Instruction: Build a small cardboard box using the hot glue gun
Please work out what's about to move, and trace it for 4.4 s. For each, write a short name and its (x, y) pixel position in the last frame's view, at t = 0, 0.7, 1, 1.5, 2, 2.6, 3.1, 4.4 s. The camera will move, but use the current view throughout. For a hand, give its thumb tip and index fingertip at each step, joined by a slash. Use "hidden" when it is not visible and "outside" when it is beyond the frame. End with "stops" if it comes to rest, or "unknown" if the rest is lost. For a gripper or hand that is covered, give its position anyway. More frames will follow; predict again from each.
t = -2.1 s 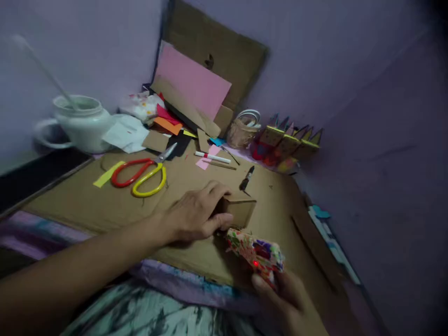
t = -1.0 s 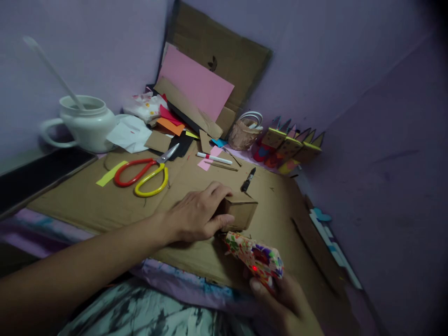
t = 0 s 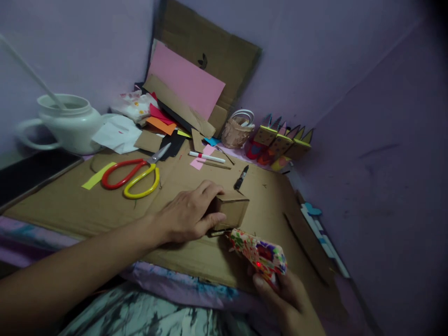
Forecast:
small cardboard box: (230, 211) (229, 212) (229, 211) (229, 211) (225, 201) (225, 194) (221, 204) (224, 205)
colorful patterned hot glue gun: (260, 255) (267, 254) (270, 253) (275, 251) (265, 201) (266, 206) stops
left hand: (222, 216)/(223, 196) (222, 215)/(224, 196) (222, 215)/(224, 196) (222, 215)/(224, 196) (219, 192)/(215, 194) (214, 191)/(218, 177) (210, 216)/(223, 189) (210, 220)/(222, 194)
right hand: (251, 271)/(247, 258) (257, 269)/(252, 256) (261, 269)/(255, 256) (267, 264)/(261, 261) (263, 206)/(263, 218) (223, 222)/(228, 182) (223, 226)/(230, 194) (226, 225)/(231, 213)

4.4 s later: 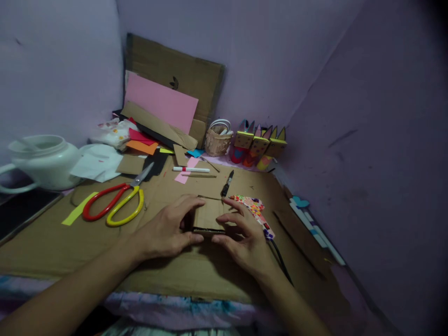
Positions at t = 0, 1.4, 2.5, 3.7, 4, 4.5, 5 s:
left hand: (198, 234)/(206, 206) (200, 230)/(207, 208) (201, 227)/(205, 208) (200, 222)/(202, 202) (202, 225)/(202, 205) stops
right hand: (213, 236)/(217, 223) (215, 233)/(217, 222) (214, 230)/(217, 223) (216, 225)/(225, 215) (216, 225)/(223, 219) (214, 228)/(219, 206) (215, 230)/(217, 201)

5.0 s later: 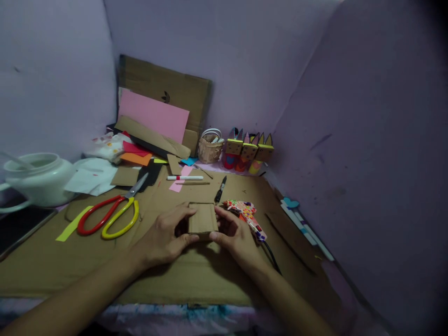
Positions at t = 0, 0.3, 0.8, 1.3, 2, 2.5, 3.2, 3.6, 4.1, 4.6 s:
left hand: (194, 233)/(198, 213) (195, 233)/(199, 215) (197, 244)/(198, 203) (198, 240)/(198, 202) (199, 237)/(206, 218) (197, 236)/(205, 218) (194, 233)/(205, 219) (190, 244)/(202, 216) (192, 240)/(204, 218) (182, 233)/(202, 217)
right hand: (208, 236)/(210, 208) (209, 237)/(211, 208) (206, 241)/(212, 204) (205, 241)/(214, 202) (205, 236)/(207, 226) (206, 235)/(206, 227) (206, 235)/(207, 226) (204, 239)/(208, 226) (209, 236)/(212, 231) (208, 241)/(213, 228)

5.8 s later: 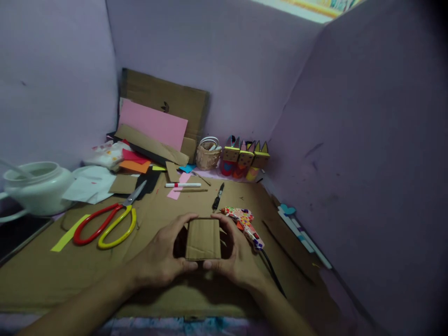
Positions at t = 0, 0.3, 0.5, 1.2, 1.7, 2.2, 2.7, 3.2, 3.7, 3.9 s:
small cardboard box: (204, 239) (203, 239) (201, 234) (203, 233) (202, 234) (191, 216) (189, 213) (189, 215) (192, 218) (192, 218)
colorful patterned hot glue gun: (243, 220) (243, 220) (243, 220) (243, 220) (243, 220) (240, 220) (246, 227) (248, 224) (241, 236) (238, 238)
left hand: (196, 261)/(199, 218) (198, 260)/(201, 219) (196, 255)/(195, 213) (197, 251)/(194, 213) (197, 254)/(198, 214) (183, 231)/(180, 196) (179, 227)/(178, 193) (187, 229)/(183, 195) (192, 234)/(186, 197) (191, 234)/(185, 199)
right hand: (200, 268)/(211, 218) (202, 265)/(211, 218) (203, 276)/(214, 208) (200, 255)/(207, 237) (201, 256)/(208, 241) (233, 221)/(238, 211) (250, 243)/(255, 232) (243, 244)/(237, 235) (238, 256)/(232, 241) (238, 259)/(231, 243)

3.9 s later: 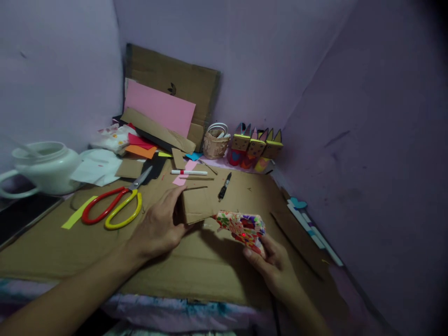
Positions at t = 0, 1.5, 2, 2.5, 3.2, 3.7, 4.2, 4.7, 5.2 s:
small cardboard box: (197, 205) (198, 206) (203, 216) (206, 216) (205, 218) (205, 217) (205, 217) (196, 205) (196, 201)
colorful patterned hot glue gun: (244, 228) (246, 229) (250, 201) (249, 206) (249, 206) (249, 206) (249, 206) (246, 203) (258, 195)
left hand: (196, 221)/(191, 185) (192, 219)/(193, 187) (198, 232)/(199, 197) (200, 234)/(197, 196) (202, 235)/(198, 200) (203, 234)/(198, 200) (205, 235)/(200, 199) (202, 221)/(192, 187) (196, 218)/(187, 182)
right hand: (243, 249)/(237, 232) (243, 247)/(238, 235) (251, 213)/(254, 219) (211, 241)/(217, 209) (212, 235)/(213, 224) (216, 231)/(213, 223) (217, 230)/(213, 222) (248, 206)/(251, 199) (259, 218)/(255, 210)

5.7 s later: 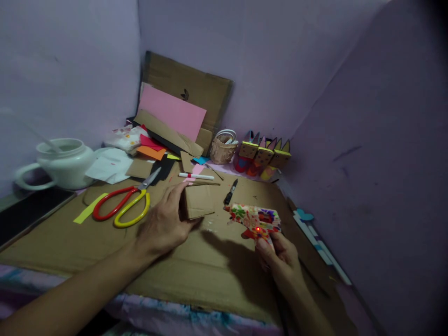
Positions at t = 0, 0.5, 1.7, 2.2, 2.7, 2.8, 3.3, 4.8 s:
small cardboard box: (200, 202) (203, 202) (210, 219) (211, 221) (213, 221) (213, 221) (214, 222) (219, 212)
colorful patterned hot glue gun: (257, 222) (243, 228) (253, 210) (258, 215) stops
left hand: (199, 215)/(193, 181) (196, 216)/(192, 181) (214, 239)/(208, 200) (209, 240)/(205, 199) (209, 236)/(209, 203) (210, 236)/(210, 205) (210, 238)/(210, 204) (206, 220)/(214, 207)
right hand: (256, 238)/(248, 235) (244, 245)/(237, 241) (249, 220)/(254, 214) (210, 246)/(222, 205) (213, 237)/(223, 202) (214, 237)/(222, 203) (213, 239)/(222, 202) (224, 220)/(226, 197)

